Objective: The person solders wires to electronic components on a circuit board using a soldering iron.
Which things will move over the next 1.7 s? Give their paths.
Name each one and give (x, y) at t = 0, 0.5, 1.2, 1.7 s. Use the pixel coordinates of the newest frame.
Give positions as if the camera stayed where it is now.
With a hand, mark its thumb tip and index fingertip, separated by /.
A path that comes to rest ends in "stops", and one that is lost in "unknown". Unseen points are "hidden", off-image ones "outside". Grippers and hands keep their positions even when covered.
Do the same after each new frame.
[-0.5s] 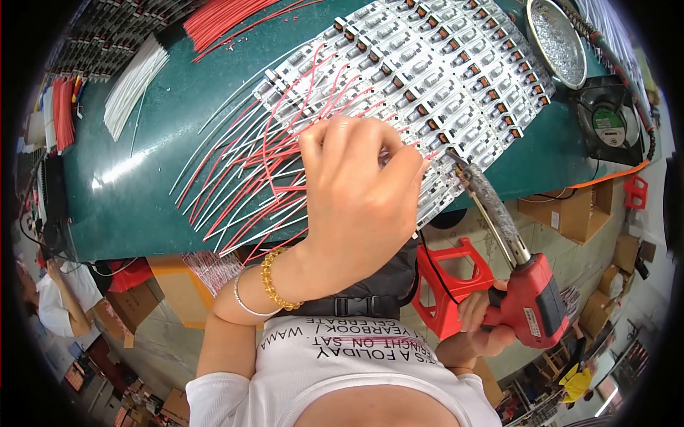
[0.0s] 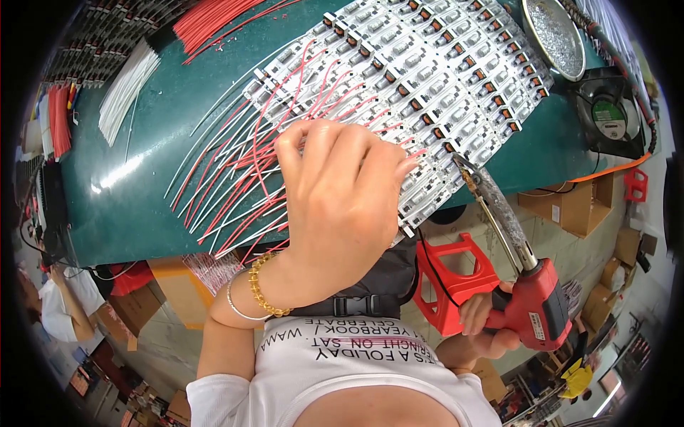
red soldering gun: (524, 284) (514, 274) (521, 279) (510, 283)
thin red wire: (416, 155) (417, 151) (435, 167) (430, 169)
left hand: (398, 164)/(395, 164) (400, 161)/(398, 162) (412, 170)/(404, 178) (413, 175)/(409, 181)
right hand: (515, 356)/(502, 277) (511, 343)/(496, 266) (516, 347)/(501, 271) (512, 355)/(499, 281)

